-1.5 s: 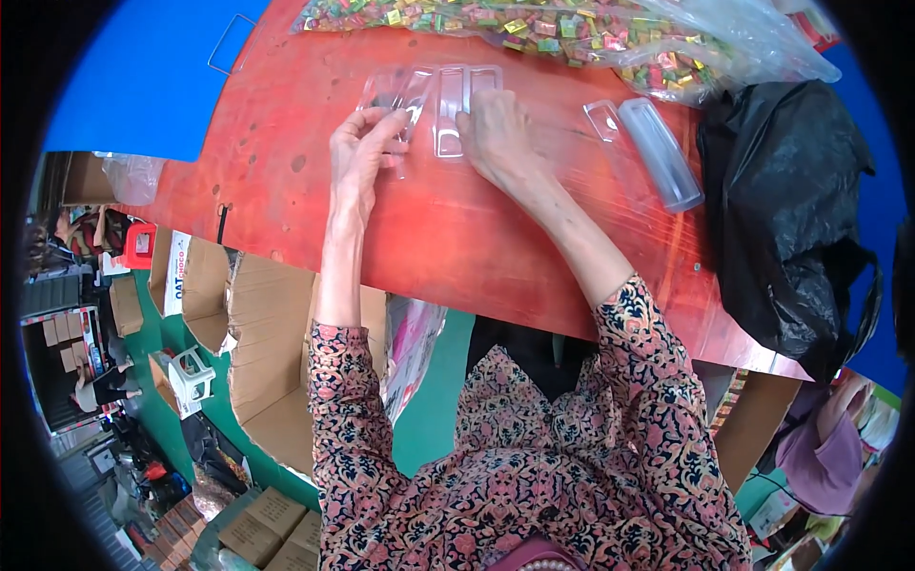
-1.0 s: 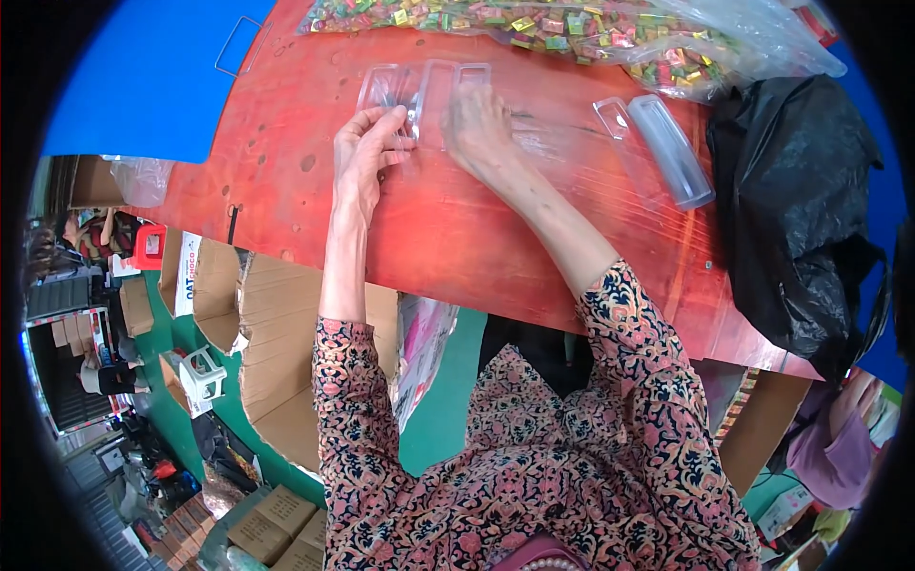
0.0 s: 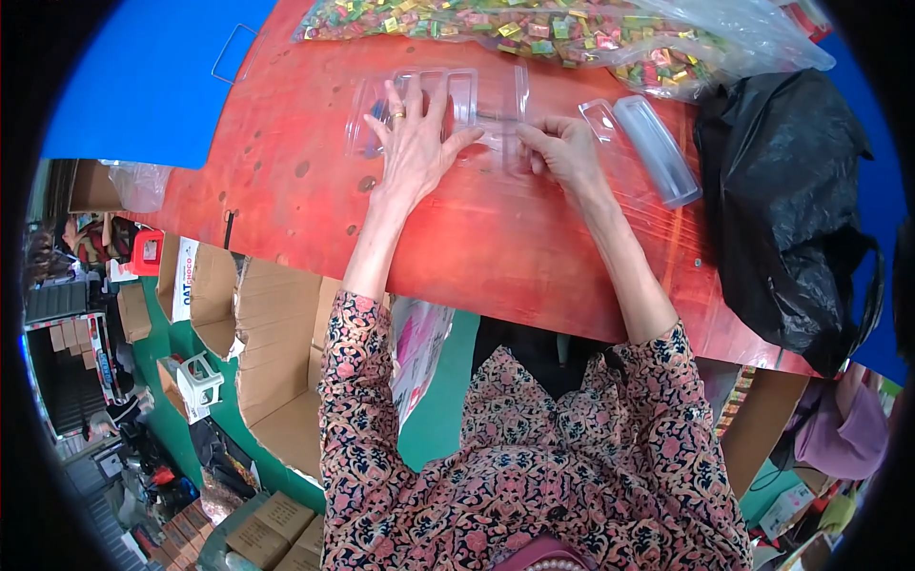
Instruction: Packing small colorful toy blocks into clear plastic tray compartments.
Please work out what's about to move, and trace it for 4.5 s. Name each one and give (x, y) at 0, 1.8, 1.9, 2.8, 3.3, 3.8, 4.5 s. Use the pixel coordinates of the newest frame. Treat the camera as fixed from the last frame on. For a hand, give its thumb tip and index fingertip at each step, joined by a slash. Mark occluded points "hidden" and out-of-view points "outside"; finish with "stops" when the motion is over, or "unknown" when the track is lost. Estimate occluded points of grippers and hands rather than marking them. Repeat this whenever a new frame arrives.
clear plastic tray: (402, 108) (380, 110) stops
clear plastic tray: (432, 108) (405, 111) stops
clear plastic tray: (462, 110) (434, 110) (434, 110) (440, 105) stops
clear plastic tray: (515, 121) (514, 162) (510, 159) (484, 106) (487, 109) (485, 110) (474, 108)
clear plastic tray: (606, 136) (606, 136) (606, 136) (606, 136) (607, 136) (574, 181) (510, 126)
left hand: (478, 134)/(437, 81) (506, 147)/(522, 138) (503, 145)/(515, 136) (456, 120)/(437, 85) (509, 140)/(503, 98) (582, 141)/(585, 137) (489, 134)/(477, 93)
right hand: (518, 129)/(517, 142) (511, 168)/(509, 177) (510, 159)/(512, 169) (492, 128)/(492, 120) (610, 165)/(610, 161) (581, 170)/(577, 168) (536, 141)/(537, 134)

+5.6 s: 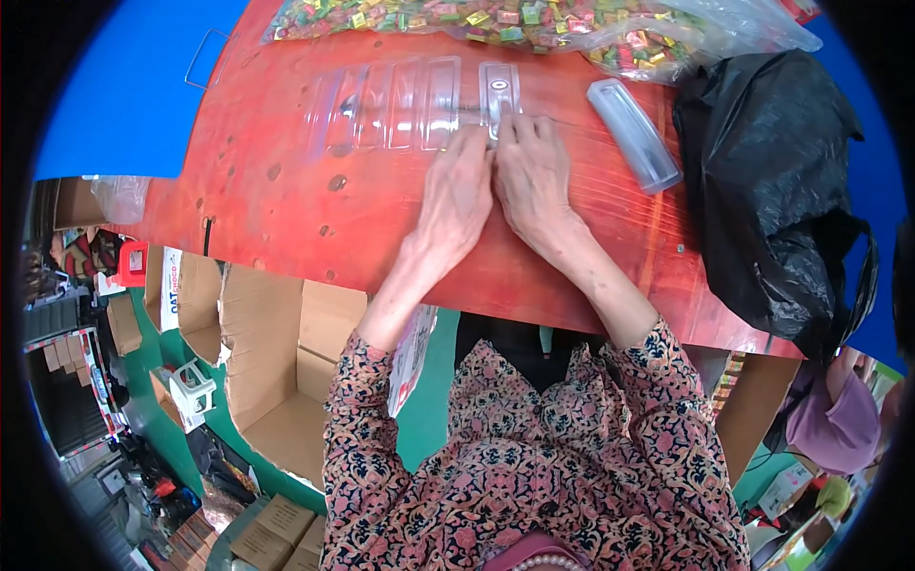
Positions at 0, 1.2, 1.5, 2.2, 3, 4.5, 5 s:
stack of clear plastic trays: (633, 136) (633, 136) (633, 136) (633, 136) (633, 136) (633, 136) (605, 126)
clear plastic tray: (322, 113) (322, 113) (322, 113) (322, 113) (298, 114) (305, 109) (305, 109)
clear plastic tray: (347, 110) (347, 110) (347, 110) (342, 108) (326, 106) stops
clear plastic tray: (442, 103) (442, 103) (442, 103) (442, 103) (426, 98) (428, 94) (421, 97)
clear plastic tray: (499, 106) (488, 104) (482, 100) (472, 98) (466, 94) (463, 92) (457, 95)
left hand: (485, 155)/(487, 130) (454, 123)/(438, 87) (427, 125)/(400, 87) (395, 119)/(372, 86) (349, 118)/(325, 95) (400, 118)/(388, 80) (574, 151)/(577, 142)
right hand: (503, 155)/(504, 133) (526, 143)/(534, 139) (481, 147)/(486, 135) (473, 141)/(476, 121) (421, 151)/(426, 108) (433, 141)/(438, 95) (598, 155)/(625, 119)

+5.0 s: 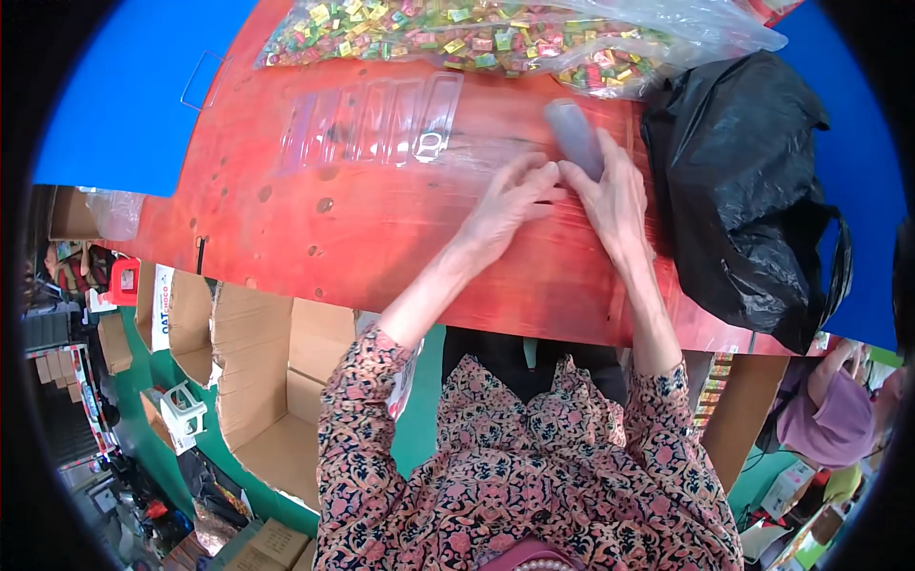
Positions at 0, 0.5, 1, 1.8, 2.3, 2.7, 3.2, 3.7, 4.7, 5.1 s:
stack of clear plastic trays: (576, 143) (529, 199) (507, 218) (484, 230) (453, 245) (454, 244) (418, 242) (420, 243) (419, 242) (448, 220)
clear plastic tray: hidden hidden hidden (557, 213) (472, 131) (476, 138) (476, 138) (487, 126) (479, 124) (479, 124)
clear plastic tray: hidden hidden hidden hidden hidden hidden (555, 139) (560, 139) (532, 131) (528, 131)
left hand: (546, 168)/(551, 159) (530, 187)/(533, 171) (515, 201)/(516, 191) (486, 209)/(494, 206) (443, 226)/(458, 215) (452, 225)/(455, 216) (403, 221)/(420, 213) (407, 228)/(421, 216) (399, 227)/(421, 213) (442, 202)/(449, 185)
right hand: (572, 171)/(597, 135) (533, 215)/(537, 214) (517, 231)/(518, 230) (556, 200)/(552, 206) (474, 145)/(493, 154) (465, 244)/(469, 250) (543, 140)/(558, 136) (491, 175)/(489, 153) (516, 152)/(512, 138) (510, 145)/(510, 135)

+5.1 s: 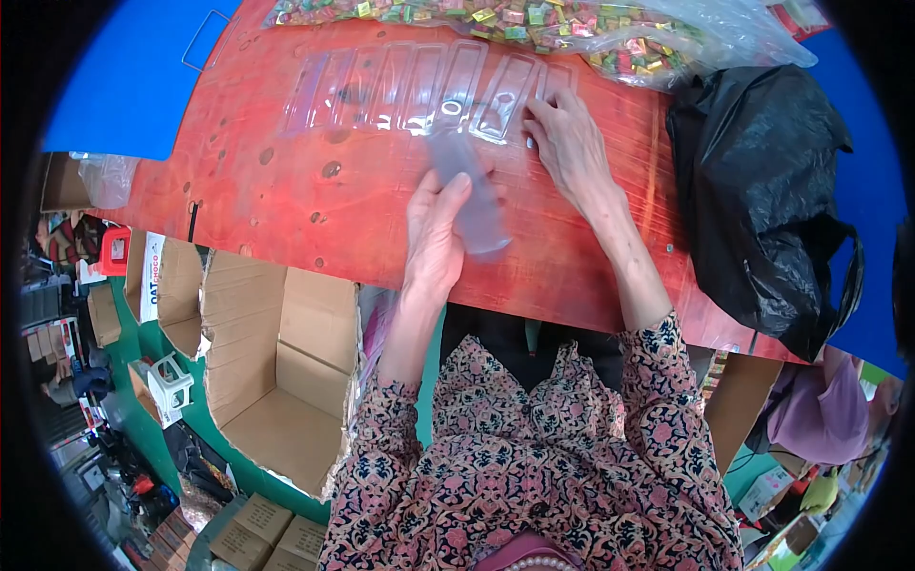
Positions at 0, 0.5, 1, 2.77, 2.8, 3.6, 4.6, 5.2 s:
stack of clear plastic trays: (469, 193) (503, 175) (463, 198) (414, 155) (415, 156) (334, 197) (319, 201) (321, 201)
left hand: (462, 173)/(468, 157) (506, 156)/(514, 144) (455, 180)/(468, 162) (400, 134)/(412, 128) (401, 134)/(413, 128) (307, 183)/(327, 167) (292, 199)/(315, 175) (292, 199)/(313, 175)
right hand: (533, 122)/(533, 112) (533, 122)/(535, 112) (472, 120)/(482, 75) unknown

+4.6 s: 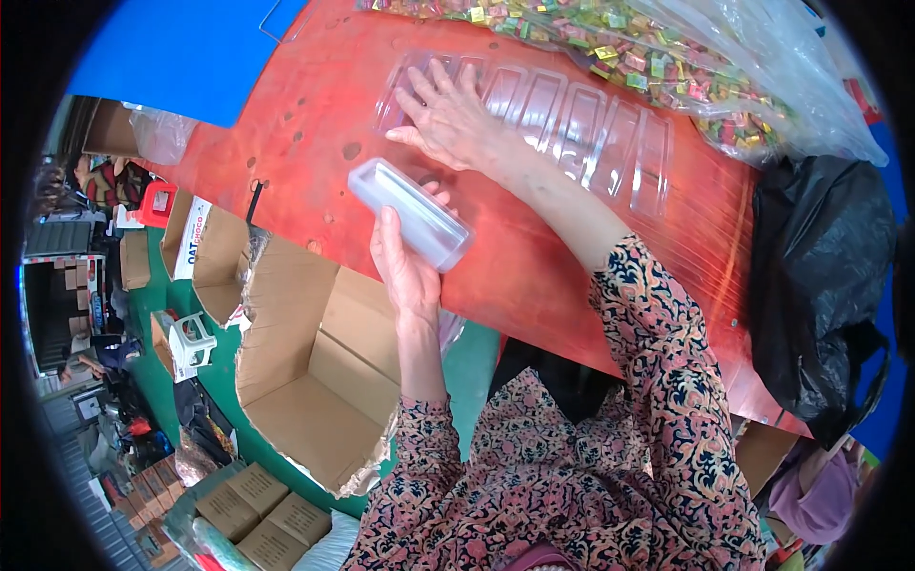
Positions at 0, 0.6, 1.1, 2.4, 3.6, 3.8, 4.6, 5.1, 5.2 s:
stack of clear plastic trays: (409, 214) (411, 215) (410, 214) (563, 219) (589, 236) (557, 245) (545, 272) (568, 298) (565, 299)
left hand: (381, 207)/(405, 183) (382, 208)/(403, 184) (383, 209)/(402, 183) (570, 218)/(562, 180) (612, 228)/(593, 189) (573, 245)/(553, 204) (546, 263)/(551, 235) (584, 303)/(575, 260) (582, 305)/(572, 261)
right hand: (392, 136)/(403, 85) (441, 129)/(462, 71) (493, 136)/(505, 88) (612, 179)/(648, 134) (613, 253)/(608, 241) (587, 259)/(580, 246) (652, 257)/(641, 261) (596, 315)/(588, 308) (591, 316)/(583, 310)

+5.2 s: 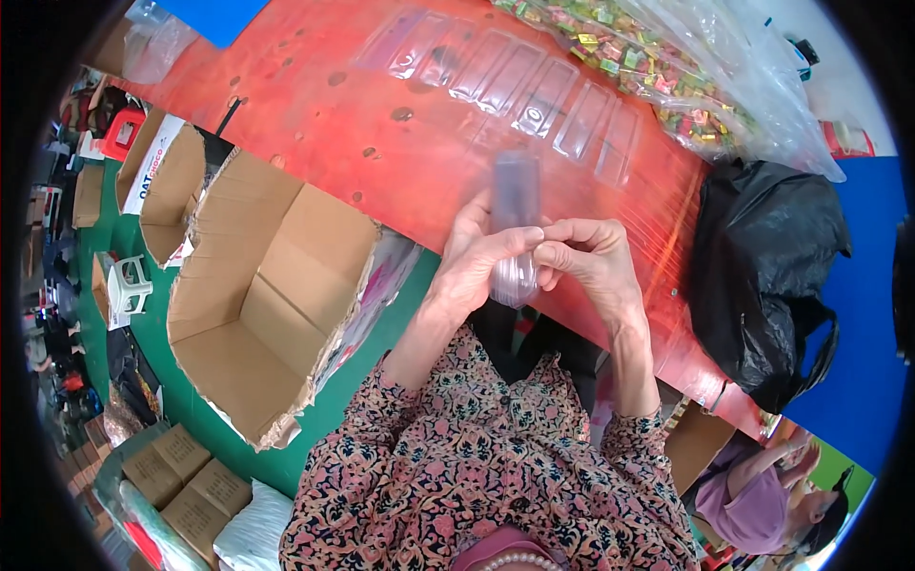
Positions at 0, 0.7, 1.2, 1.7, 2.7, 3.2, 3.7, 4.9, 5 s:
stack of clear plastic trays: (515, 227) (483, 222) (491, 224) (484, 219) (489, 220) (490, 215) (483, 221) (472, 212) (468, 212)
clear plastic tray: hidden hidden hidden (654, 191) (644, 169) (652, 172) (652, 172) (652, 172) hidden
left hand: (531, 231)/(525, 197) (500, 225)/(498, 189) (508, 222)/(495, 177) (458, 192)/(493, 188) (465, 196)/(498, 191) (475, 196)/(492, 181) (473, 202)/(486, 186) (488, 203)/(475, 176) (485, 203)/(471, 174)
right hand: (539, 244)/(531, 241) (516, 229)/(506, 236) (520, 234)/(515, 243) (652, 187)/(657, 203) (638, 168)/(640, 160) (560, 206)/(562, 195) (503, 234)/(500, 242) (480, 249)/(489, 237) (480, 248)/(486, 236)

